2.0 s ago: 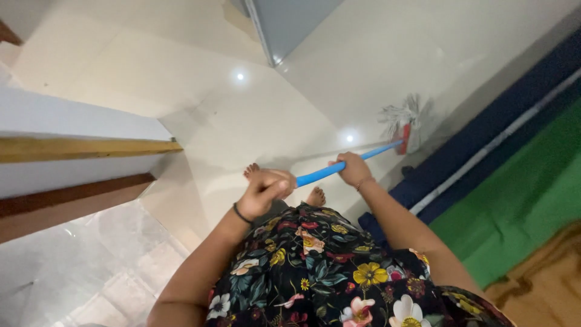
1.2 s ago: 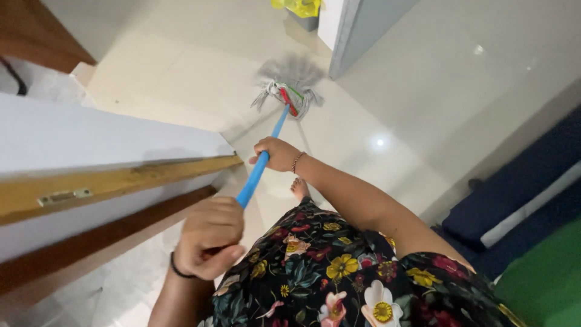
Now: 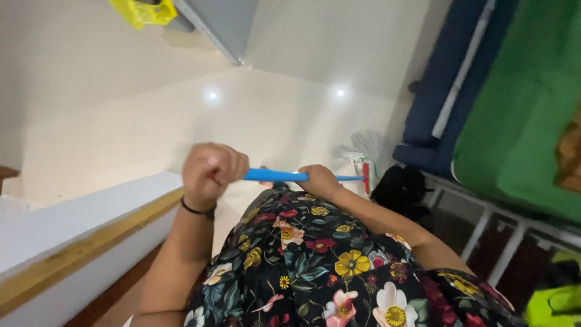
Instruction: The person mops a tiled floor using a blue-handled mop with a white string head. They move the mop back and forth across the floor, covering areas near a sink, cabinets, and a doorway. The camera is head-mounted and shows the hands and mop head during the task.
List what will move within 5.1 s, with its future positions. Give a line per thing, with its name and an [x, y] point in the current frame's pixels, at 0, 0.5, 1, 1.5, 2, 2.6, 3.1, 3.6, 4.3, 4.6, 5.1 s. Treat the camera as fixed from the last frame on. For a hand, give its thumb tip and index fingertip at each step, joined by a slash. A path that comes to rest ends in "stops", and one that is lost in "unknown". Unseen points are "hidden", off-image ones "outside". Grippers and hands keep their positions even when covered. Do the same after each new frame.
blue-handled string mop: [338, 178] [387, 130] [376, 175] [313, 135] [267, 140] [315, 71] [360, 3] [263, 22] [98, 162] [108, 178] [95, 199]
left hand: [215, 164]/[216, 186] [331, 223]/[309, 231] [321, 266]/[298, 267] [234, 237]/[227, 251] [156, 256]/[165, 262] [234, 135]/[235, 159] [303, 56]/[306, 82] [227, 117]/[243, 138] [41, 275]/[79, 287] outside [36, 326]/outside
right hand: [296, 179]/[301, 183] [332, 142]/[342, 153] [321, 180]/[336, 189] [288, 160]/[286, 155] [256, 170]/[258, 170] [300, 106]/[300, 104] [338, 52]/[340, 44] [264, 81]/[275, 77] [160, 197]/[165, 183] [174, 207]/[181, 197] [161, 217]/[173, 203]

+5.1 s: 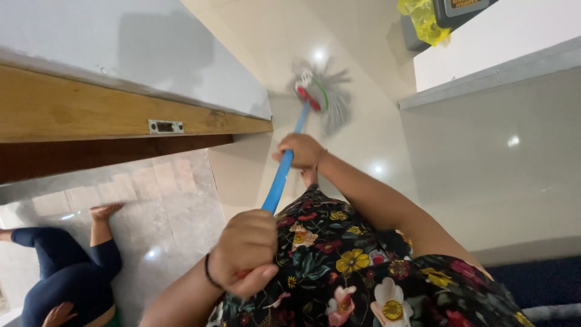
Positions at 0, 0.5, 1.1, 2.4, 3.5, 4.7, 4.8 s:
blue-handled string mop: [298, 130] [298, 198] [299, 132] [325, 218] [320, 253] [270, 223] [267, 209]
left hand: [274, 265]/[256, 269] [210, 217]/[206, 241] [258, 301]/[231, 286] outside outside outside outside
right hand: [273, 157]/[290, 161] [284, 213]/[301, 209] [269, 166]/[292, 163] [297, 221]/[303, 215] [279, 233]/[294, 240] [257, 223]/[260, 227] [256, 210]/[265, 216]

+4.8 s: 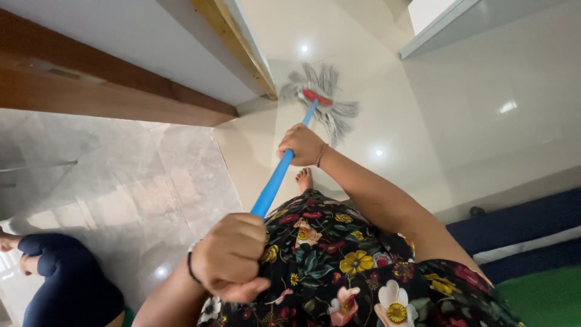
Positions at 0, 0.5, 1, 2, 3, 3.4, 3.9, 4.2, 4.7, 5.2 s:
blue-handled string mop: [305, 122] [327, 177] [325, 121] [398, 61] outside outside [365, 27] outside outside outside
left hand: [269, 280]/[239, 275] [234, 239]/[216, 240] [289, 265]/[255, 260] [421, 34]/[358, 72] outside/[378, 39] [443, 18]/[396, 69] [454, 19]/[396, 85] [425, 24]/[378, 63] [411, 13]/[373, 53] [384, 25]/[367, 62]
right hand: [283, 154]/[293, 158] [300, 193]/[313, 191] [302, 150]/[306, 152] [354, 95]/[368, 106] [341, 63]/[358, 69] [338, 22]/[362, 22] [339, 106]/[360, 105] [335, 66]/[353, 72] [348, 50]/[366, 55] [331, 31]/[345, 33]

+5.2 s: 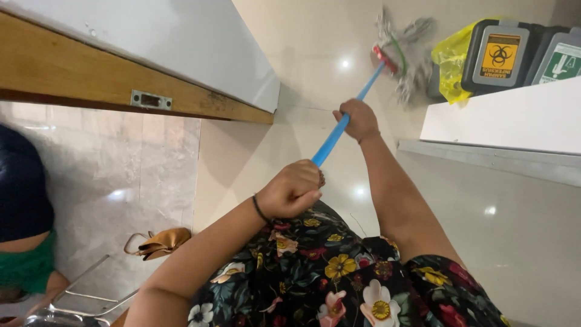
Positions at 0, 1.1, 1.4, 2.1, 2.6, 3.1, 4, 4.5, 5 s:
blue-handled string mop: [360, 97] [283, 232] [268, 202] [355, 303] [341, 307] [293, 186] outside [244, 296] [180, 290]
left hand: [322, 192]/[301, 204] [149, 323]/[146, 308] outside [295, 303]/[279, 307] outside outside/[230, 315] outside outside outside
right hand: [333, 110]/[345, 119] [271, 220]/[282, 217] [261, 187]/[273, 194] [337, 268]/[344, 261] [312, 258]/[320, 249] [288, 175]/[298, 164] [338, 296]/[342, 292] [237, 251]/[249, 256] [183, 267]/[196, 262]

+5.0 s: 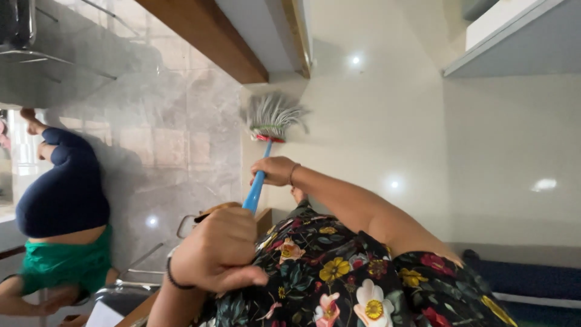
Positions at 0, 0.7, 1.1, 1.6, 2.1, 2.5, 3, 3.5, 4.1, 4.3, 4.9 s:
blue-handled string mop: [266, 156] [457, 224] [443, 172] [409, 3] [429, 53] [473, 187] [458, 149] outside [480, 84] [553, 151] [503, 216]
left hand: [269, 282]/[231, 265] [443, 232]/[391, 224] [435, 145]/[383, 152] [401, 56]/[360, 66] [404, 77]/[358, 76] [438, 120]/[409, 137] [384, 62]/[364, 88] [392, 27]/[358, 40] outside/[438, 33] outside/[465, 74] [546, 214]/[474, 185]
right hand: [251, 185]/[263, 180] [399, 216]/[406, 208] [382, 176]/[378, 165] [357, 54]/[365, 57] [365, 95]/[373, 93] [409, 181]/[415, 182] [387, 143]/[392, 149] [347, 41]/[359, 47] [388, 95]/[403, 114] [437, 130]/[447, 155] [396, 178]/[403, 186]

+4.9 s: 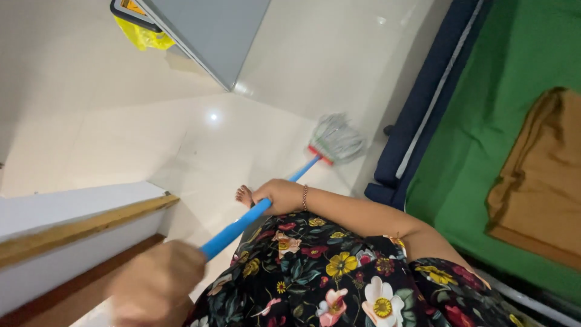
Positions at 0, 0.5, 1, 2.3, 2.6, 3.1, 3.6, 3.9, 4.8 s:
blue-handled string mop: [292, 180] [309, 130] [235, 143] [340, 45] [272, 66] [239, 125] [248, 120] [259, 106] outside
left hand: [157, 317]/[159, 306] [219, 179]/[220, 196] [74, 188]/[82, 202] [280, 61]/[262, 85] [201, 105]/[194, 133] [56, 202]/[103, 219] [112, 201]/[138, 216] [146, 186]/[163, 206] [330, 30]/[316, 54]
right hand: [259, 213]/[267, 211] [290, 154]/[288, 149] [219, 166]/[225, 172] [311, 84]/[314, 78] [256, 110]/[257, 104] [223, 165]/[230, 160] [236, 154]/[243, 156] [249, 141]/[254, 147] [328, 53]/[320, 34]

